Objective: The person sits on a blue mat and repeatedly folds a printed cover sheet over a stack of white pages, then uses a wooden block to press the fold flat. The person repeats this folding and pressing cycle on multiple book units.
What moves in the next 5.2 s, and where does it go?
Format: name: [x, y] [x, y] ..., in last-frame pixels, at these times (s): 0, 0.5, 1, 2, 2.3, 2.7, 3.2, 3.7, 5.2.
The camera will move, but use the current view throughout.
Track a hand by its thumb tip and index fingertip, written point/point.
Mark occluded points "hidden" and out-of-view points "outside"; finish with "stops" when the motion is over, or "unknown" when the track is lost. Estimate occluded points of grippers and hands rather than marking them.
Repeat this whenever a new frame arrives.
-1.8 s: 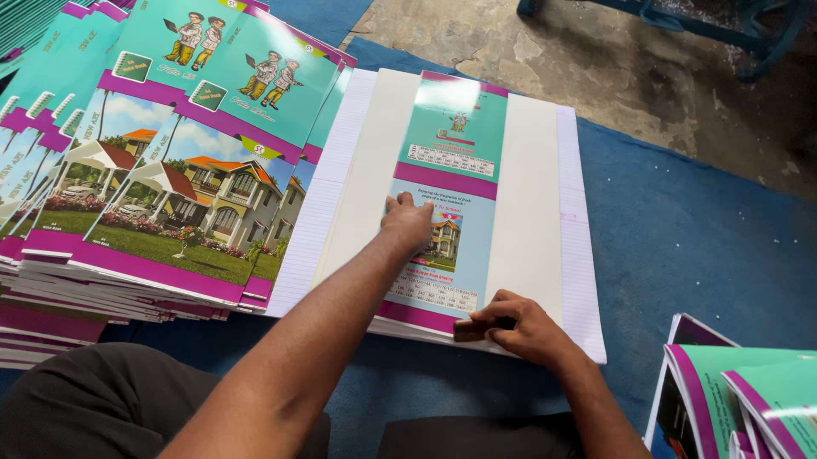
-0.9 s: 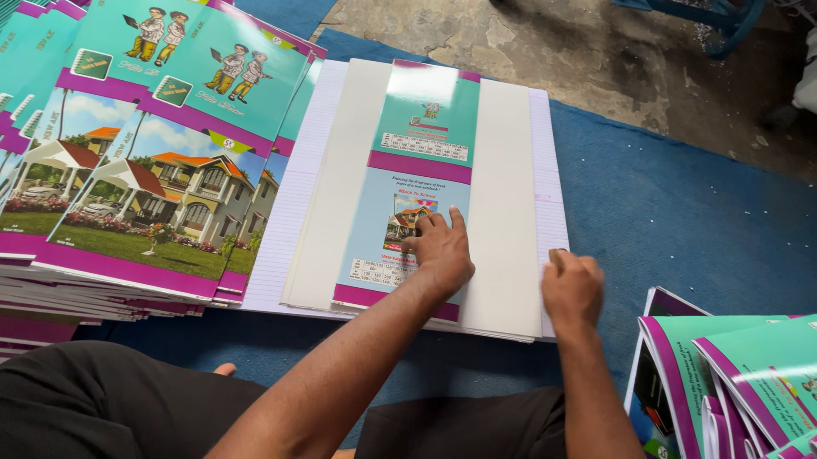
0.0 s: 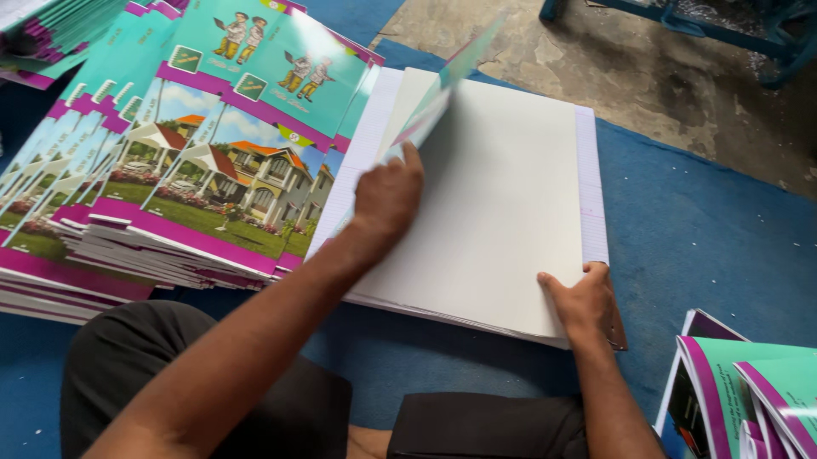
printed cover sheet with white inside: [419, 128] [328, 130] [295, 146] stops
printed cover sheet with white inside: [472, 210] [472, 210] [471, 202] [476, 198] [493, 204] [509, 200] [521, 200] [509, 200] [471, 173]
left hand: [401, 178]/[399, 143] [280, 131]/[266, 105] [226, 164]/[211, 136] [363, 228]/[362, 223] [381, 241]/[379, 215] [399, 244]/[395, 215] [401, 245]/[399, 216] [404, 246]/[402, 222] [412, 210]/[397, 200]
right hand: [542, 277]/[590, 270] [563, 277]/[586, 272] [571, 274]/[572, 268] [579, 271]/[580, 259] [613, 252]/[598, 237] [628, 236]/[593, 237] [623, 244]/[611, 232] [584, 237]/[577, 204] [460, 197]/[488, 157]

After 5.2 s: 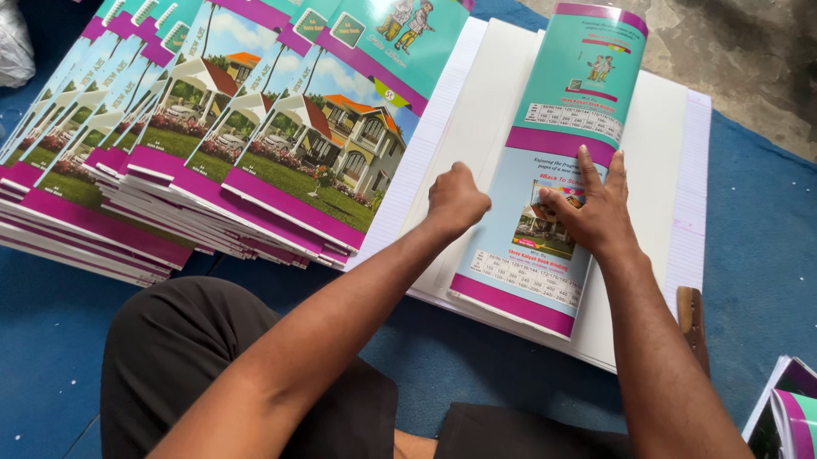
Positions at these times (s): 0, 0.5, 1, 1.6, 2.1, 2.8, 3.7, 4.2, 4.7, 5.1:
brown wooden block: [692, 329] [692, 329] [692, 329] [692, 329] [692, 329] [692, 329] [681, 266] [606, 199] [622, 123] [642, 77]
printed cover sheet with white inside: [558, 168] [552, 167] [553, 173] [549, 171] [555, 164] [553, 174] [549, 181] [544, 174] stops
left hand: [483, 203]/[465, 188] [467, 191]/[465, 179] [470, 194]/[467, 182] [497, 201]/[503, 194] [498, 241]/[515, 195] [500, 242]/[516, 188] [495, 247]/[520, 189] [494, 242]/[518, 183] [490, 242]/[515, 184] [508, 222]/[515, 183]
right hand: [541, 195]/[580, 152] [530, 195]/[569, 153] [526, 198]/[565, 159] [524, 200]/[560, 163] [525, 198]/[558, 166] [632, 251]/[658, 232] [667, 278]/[669, 266] [593, 213]/[587, 187] [612, 143]/[614, 117] [632, 99]/[637, 77]

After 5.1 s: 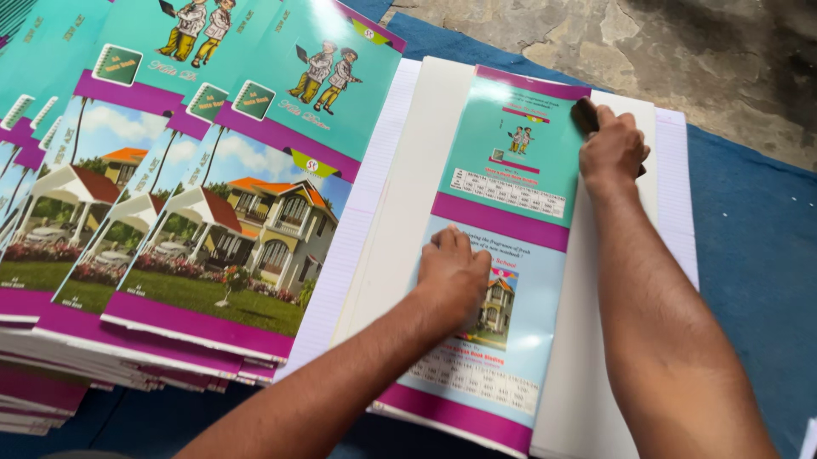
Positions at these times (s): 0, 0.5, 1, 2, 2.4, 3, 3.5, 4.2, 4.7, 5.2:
brown wooden block: [594, 125] [591, 110] [593, 164] outside outside outside outside outside stops
printed cover sheet with white inside: [498, 245] [496, 245] [495, 239] [496, 243] [493, 242] [490, 247] [484, 256] [428, 224] [352, 188] [262, 195]
printed cover sheet with white inside: [583, 300] [583, 300] [583, 300] [583, 300] [583, 300] [583, 300] [583, 300] [583, 300] [583, 300] [510, 328]
left hand: [467, 300]/[471, 252] [465, 305]/[467, 256] [458, 307]/[471, 248] [450, 312]/[468, 247] [445, 316]/[467, 245] [474, 304]/[476, 281] [528, 367]/[509, 295] [435, 295]/[430, 292] [297, 216]/[292, 217] [171, 208]/[161, 195]
right hand: [595, 136]/[596, 111] [595, 125]/[599, 96] [585, 170]/[589, 140] [568, 359]/[544, 324] [559, 439]/[524, 410] [632, 384]/[636, 342] [679, 393]/[698, 373] [608, 382]/[657, 375] [611, 385]/[675, 372] [642, 379]/[667, 359]

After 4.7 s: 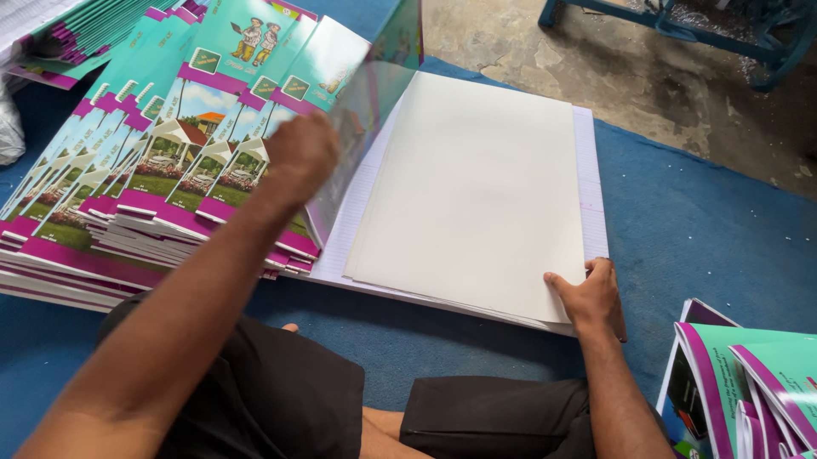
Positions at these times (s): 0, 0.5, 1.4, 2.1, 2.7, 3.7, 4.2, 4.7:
printed cover sheet with white inside: [361, 121] [290, 136] [304, 132] stops
printed cover sheet with white inside: [475, 198] [474, 187] [485, 187] [506, 183] [508, 175] [477, 153] [479, 164] [477, 168]
left hand: [325, 134]/[318, 141] [225, 138]/[216, 129] [382, 205]/[377, 203] [408, 219]/[402, 205] [416, 218]/[434, 189] [436, 188]/[431, 198] [422, 180]/[407, 181] [420, 179]/[408, 173]
right hand: [547, 276]/[590, 264] [566, 265]/[585, 256] [584, 265]/[593, 247] [598, 241]/[596, 218] [505, 239]/[523, 204] [482, 157]/[512, 127] [468, 169]/[500, 132] [463, 172]/[497, 137]

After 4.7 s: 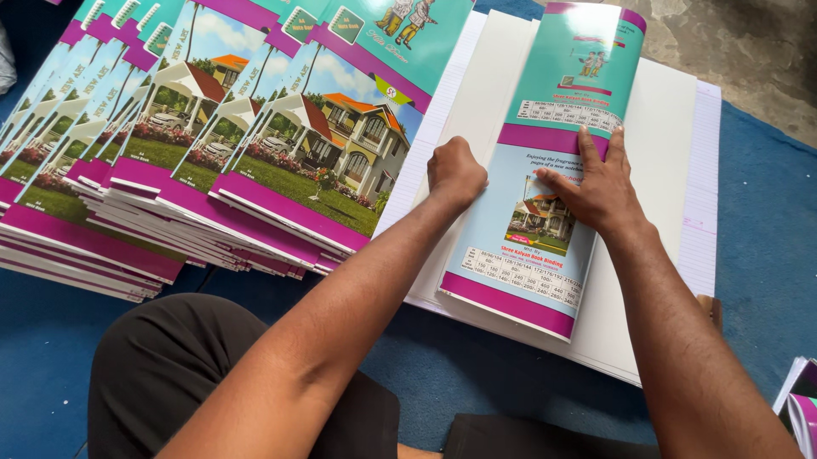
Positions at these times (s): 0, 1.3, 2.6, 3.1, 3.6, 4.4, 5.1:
brown wooden block: [710, 316] [710, 316] [710, 316] [744, 349] [675, 232] [619, 161] [649, 74]
left hand: [481, 177]/[466, 167] [501, 178]/[505, 175] [504, 234]/[530, 178] [504, 236]/[531, 179] [502, 235]/[527, 179] [498, 232]/[523, 178] [518, 210]/[523, 177]
right hand: [537, 175]/[584, 132] [528, 182]/[566, 142] [688, 281]/[721, 268] [704, 331]/[723, 330] [643, 237]/[634, 214] [602, 180]/[603, 150] [633, 104]/[645, 78]

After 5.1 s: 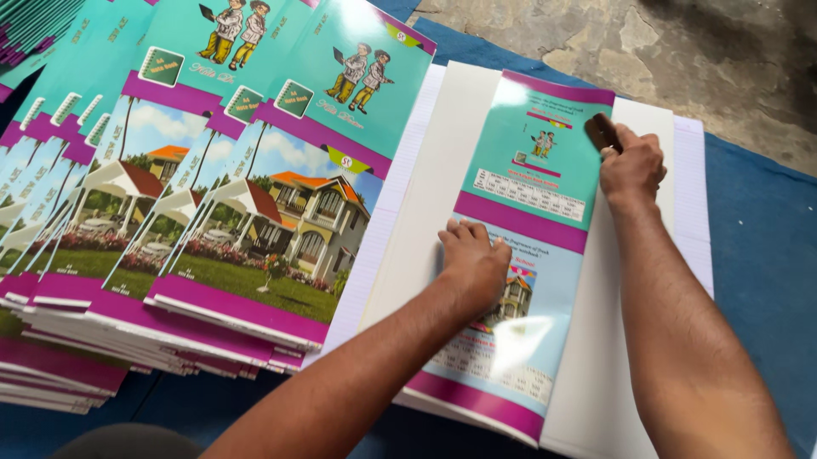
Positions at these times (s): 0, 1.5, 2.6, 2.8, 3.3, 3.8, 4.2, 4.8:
brown wooden block: [609, 139] [583, 206] outside outside outside outside outside outside
printed cover sheet with white inside: [517, 245] [510, 238] [506, 241] [504, 239] [497, 238] [498, 249] [476, 229] [424, 214]
left hand: [491, 275]/[495, 238] [465, 306]/[494, 231] [464, 297]/[491, 230] [464, 296]/[489, 227] [458, 277]/[472, 223] [553, 359]/[523, 277] [529, 303]/[503, 281] [435, 256]/[418, 252]
right hand: [607, 151]/[617, 123] [575, 208]/[581, 181] [548, 415]/[524, 386] [548, 430]/[519, 401] [610, 371]/[605, 337] [687, 383]/[701, 362] [615, 372]/[662, 370] [610, 371]/[667, 364]

